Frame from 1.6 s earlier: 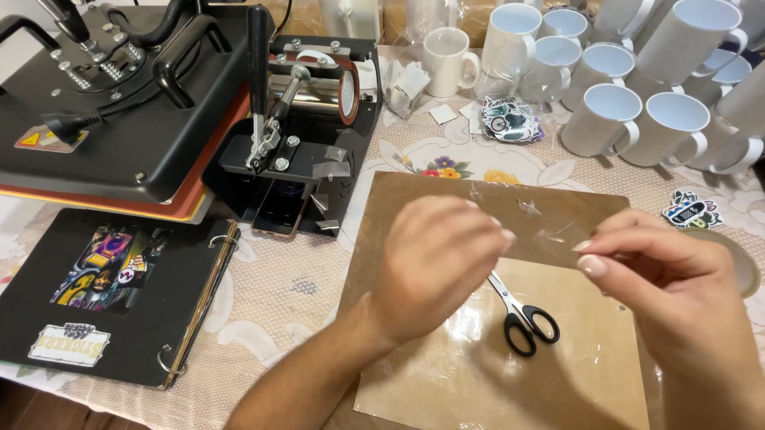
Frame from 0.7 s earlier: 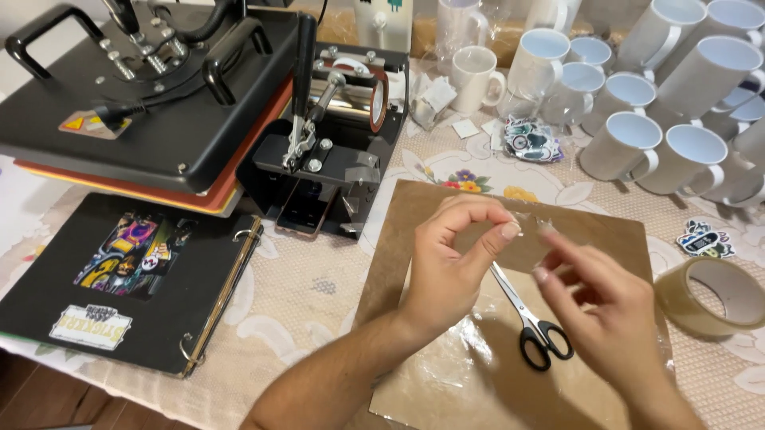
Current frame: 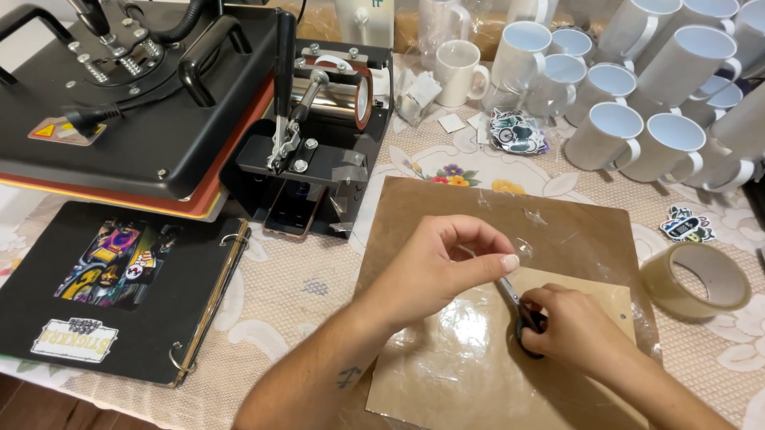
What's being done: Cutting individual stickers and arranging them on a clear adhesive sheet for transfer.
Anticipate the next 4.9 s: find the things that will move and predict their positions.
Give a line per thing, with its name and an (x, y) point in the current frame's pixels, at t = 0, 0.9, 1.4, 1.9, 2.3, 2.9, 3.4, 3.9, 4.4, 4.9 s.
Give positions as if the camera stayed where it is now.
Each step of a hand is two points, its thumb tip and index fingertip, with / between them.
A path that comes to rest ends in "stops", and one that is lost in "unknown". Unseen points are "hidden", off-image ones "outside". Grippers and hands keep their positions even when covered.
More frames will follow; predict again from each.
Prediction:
black-handled scissors: (521, 311) (595, 342) (600, 349) (603, 355) (629, 347) (664, 355) (683, 370) (665, 351) (641, 328) (641, 328)
strip of clear tape: (519, 258) (524, 280) (524, 283) (530, 292) (541, 235) (551, 252) (562, 271) (552, 260) (588, 320) (586, 329)
left hand: (515, 263)/(512, 260) (522, 288)/(519, 287) (524, 290)/(518, 290) (528, 289)/(552, 210) (538, 233)/(549, 186) (534, 218)/(554, 179) (558, 278)/(566, 270) (548, 276)/(549, 266) (587, 337)/(590, 321) (516, 324)/(518, 305)
right hand: (529, 332)/(527, 316) (578, 394)/(583, 356) (580, 399)/(588, 366) (589, 365)/(605, 343) (619, 377)/(630, 352) (647, 387)/(653, 354) (675, 364)/(670, 343) (592, 308)/(598, 308) (597, 321)/(619, 351) (603, 345)/(615, 333)

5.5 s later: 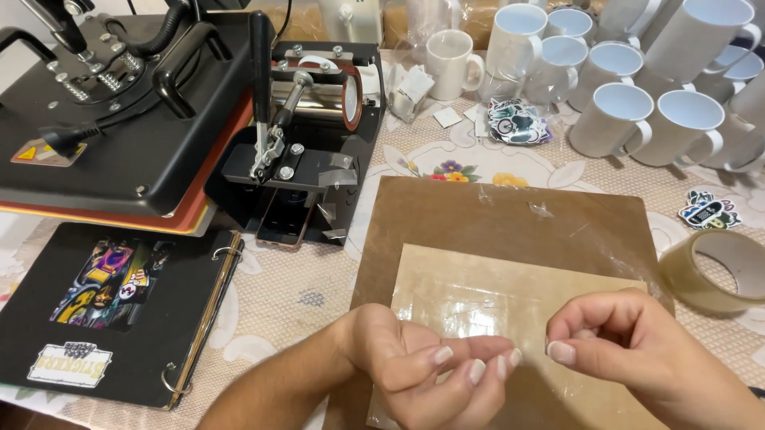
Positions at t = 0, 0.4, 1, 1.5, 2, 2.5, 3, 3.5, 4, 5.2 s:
black-handled scissors: (656, 328) (656, 328) (656, 328) (656, 328) (656, 328) (656, 328) (674, 345) (687, 356) (697, 365) (583, 403)
strip of clear tape: (534, 345) (535, 337) (525, 336) (530, 332) (528, 332) (535, 347) (533, 335) (530, 311) (536, 307) (583, 359)
left hand: (504, 344)/(509, 357) (499, 336)/(511, 355) (496, 336)/(507, 349) (508, 334)/(501, 257) (508, 338)/(502, 288) (512, 378)/(526, 300) (524, 348)/(525, 328) (510, 312)/(509, 307) (512, 314)/(517, 305) (568, 361)/(573, 356)
right hand: (548, 349)/(553, 358) (555, 337)/(557, 349) (549, 339)/(547, 340) (536, 347)/(558, 333) (575, 339)/(550, 335) (567, 359)/(569, 346) (551, 345)/(552, 329) (566, 332)/(548, 307) (717, 393)/(711, 352) outside

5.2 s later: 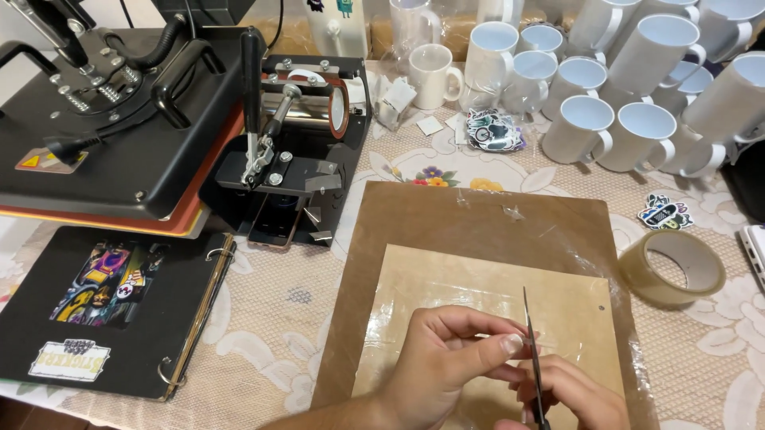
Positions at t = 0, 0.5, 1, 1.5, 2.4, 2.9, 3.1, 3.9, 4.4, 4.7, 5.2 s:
black-handled scissors: (537, 382) (540, 381) (547, 377) (533, 340) (582, 351) stops
black skateboard-shaped sticker: (661, 215) (661, 215) (661, 215) (661, 215) (661, 215) (654, 215) (638, 234) (522, 371) (526, 376) (521, 378) (517, 380)
left hand: (517, 342)/(523, 338) (518, 342)/(525, 340) (513, 346)/(520, 337) (513, 314)/(515, 292) (453, 328)/(460, 319) (439, 317)/(443, 295) (440, 313)/(441, 296) (515, 381)/(529, 378) (491, 381)/(516, 368) (505, 387)/(523, 381) (498, 396)/(525, 380)
right hand: (490, 421)/(517, 407) (490, 419)/(513, 394) (495, 397)/(527, 388) (532, 333)/(559, 343) (679, 226)/(681, 219) (663, 217)/(677, 215) (702, 219)/(703, 214) (566, 412)/(554, 387) (560, 412)/(548, 392) (580, 420)/(547, 392) outside/(542, 397)

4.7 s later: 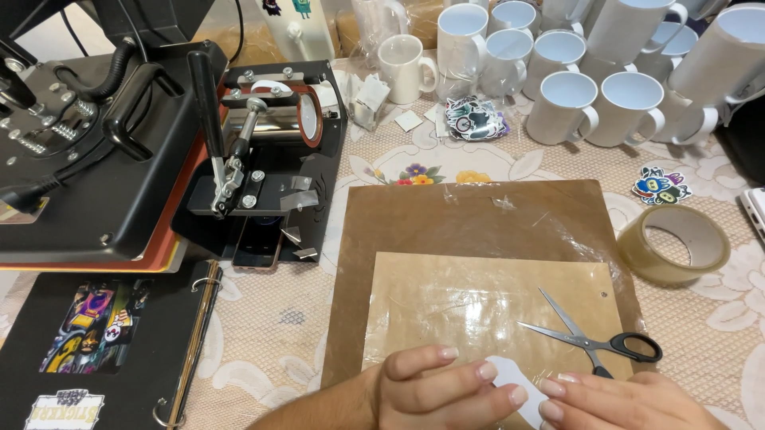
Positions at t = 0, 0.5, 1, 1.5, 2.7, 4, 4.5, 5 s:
black skateboard-shaped sticker: (519, 389) (518, 387) (533, 401) (495, 339) (390, 259) (382, 262) (396, 272) (396, 272)
left hand: (498, 409)/(518, 399) (493, 418)/(521, 395) (506, 402)/(529, 397) (475, 344)/(423, 239) (395, 316)/(357, 244) (381, 301)/(371, 251) (440, 357)/(456, 341) (458, 403)/(466, 351)
right hand: (587, 421)/(549, 396) (580, 427)/(547, 396) (552, 424)/(542, 397) (531, 346)/(532, 337) (408, 255)/(411, 260) (421, 236)/(433, 229) (680, 199)/(683, 190) (653, 167)/(661, 161)

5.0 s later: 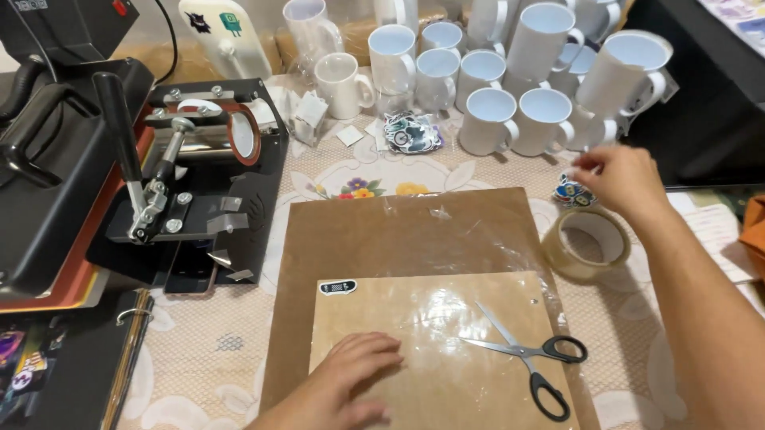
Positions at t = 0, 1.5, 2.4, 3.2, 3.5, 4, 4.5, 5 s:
black-handled scissors: (526, 352) (495, 330) (500, 334) (421, 359) (418, 358) (425, 354) (426, 324) (420, 330)
strip of clear tape: hidden (425, 342) (435, 349) (402, 320) (400, 319) (400, 318) hidden hidden
left hand: (393, 414)/(401, 361) (410, 340)/(425, 341) (416, 367)/(412, 352) (385, 327)/(395, 321) (387, 325)/(394, 319) (386, 327)/(399, 317) (379, 350)/(370, 339) (352, 338)/(378, 311)
right hand: (571, 174)/(577, 168) (476, 379)/(481, 331) (455, 352)/(489, 334) (398, 415)/(404, 344) (394, 403)/(406, 363) (401, 381)/(406, 348) (438, 317)/(434, 316) (453, 315)/(439, 301)

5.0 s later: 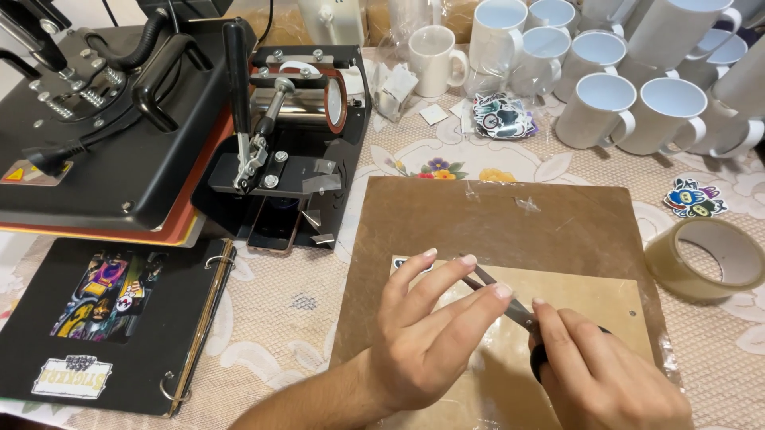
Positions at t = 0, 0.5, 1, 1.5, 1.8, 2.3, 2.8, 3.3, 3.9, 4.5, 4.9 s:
black-handled scissors: (530, 322) (509, 328) stops
blue cartoon character sticker: (684, 197) (684, 197) (678, 194) (695, 162) (591, 315) (553, 357) (545, 363) (546, 370) (451, 279) (442, 279) (437, 279)
left hand: (475, 317)/(501, 294) (496, 320)/(496, 303) (492, 321)/(488, 296) (496, 311)/(483, 286) (519, 365)/(521, 352) (520, 359)/(541, 360) (533, 386)/(549, 374) (524, 360)/(489, 311) (442, 339)/(412, 251) (441, 339)/(424, 263) (441, 341)/(424, 265)
right hand: (561, 312)/(545, 296) (532, 335)/(527, 317) (667, 197)/(698, 193) (702, 171)/(712, 159) (616, 389)/(591, 347) (574, 396)/(560, 386) (552, 404)/(543, 401) (567, 412)/(543, 402) (460, 265)/(459, 244) (444, 266)/(445, 239) (437, 266)/(441, 241)

